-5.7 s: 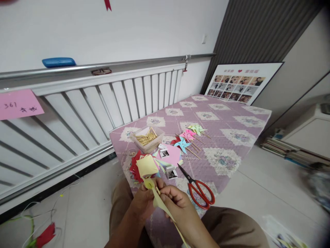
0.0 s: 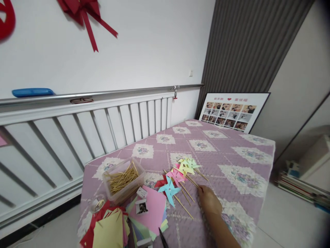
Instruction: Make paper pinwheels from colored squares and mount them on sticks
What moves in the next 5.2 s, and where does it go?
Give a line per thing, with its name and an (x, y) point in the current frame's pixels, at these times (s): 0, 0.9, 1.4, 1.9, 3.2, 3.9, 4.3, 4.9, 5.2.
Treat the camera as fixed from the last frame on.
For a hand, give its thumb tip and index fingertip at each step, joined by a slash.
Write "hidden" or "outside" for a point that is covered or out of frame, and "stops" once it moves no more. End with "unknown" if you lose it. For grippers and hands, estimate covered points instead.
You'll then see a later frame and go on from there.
right hand: (200, 187)/(197, 188) (208, 189)/(207, 193) outside/(159, 247) outside outside stops

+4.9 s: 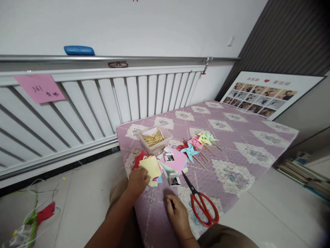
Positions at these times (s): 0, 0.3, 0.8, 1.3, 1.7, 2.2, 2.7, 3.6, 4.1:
yellow paper square: (151, 167) (151, 167) (151, 167) (151, 167) (150, 166) (149, 166) (149, 165) (149, 164) (147, 161)
left hand: (147, 176)/(147, 176) (147, 176)/(148, 175) (147, 176)/(147, 177) (147, 176)/(147, 178) (146, 173)/(148, 178) (145, 173)/(148, 177) (145, 173)/(148, 177) (145, 173)/(146, 177) (142, 169)/(144, 170)

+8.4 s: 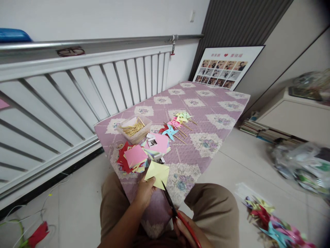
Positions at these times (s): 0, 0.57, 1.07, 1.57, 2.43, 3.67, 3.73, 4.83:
right hand: (179, 222)/(172, 224) (176, 216)/(169, 216) (173, 220)/(165, 206) (170, 218)/(165, 206) (170, 220)/(169, 203) (169, 219)/(168, 203) (169, 218)/(168, 203) (169, 215)/(165, 205)

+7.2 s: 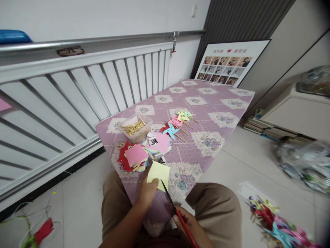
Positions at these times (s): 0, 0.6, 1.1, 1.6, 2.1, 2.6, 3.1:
yellow paper square: (158, 176) (158, 176) (158, 176) (158, 176) (158, 176) (160, 181) (162, 188)
red-handled scissors: (177, 212) (177, 213) (177, 212) (176, 211) (177, 211) (177, 217) (199, 196)
right hand: (173, 215)/(166, 210) (173, 217)/(168, 217) (174, 216)/(166, 214) (172, 216)/(166, 214) (171, 217)/(166, 215) (177, 229)/(169, 215) (193, 200)/(188, 188)

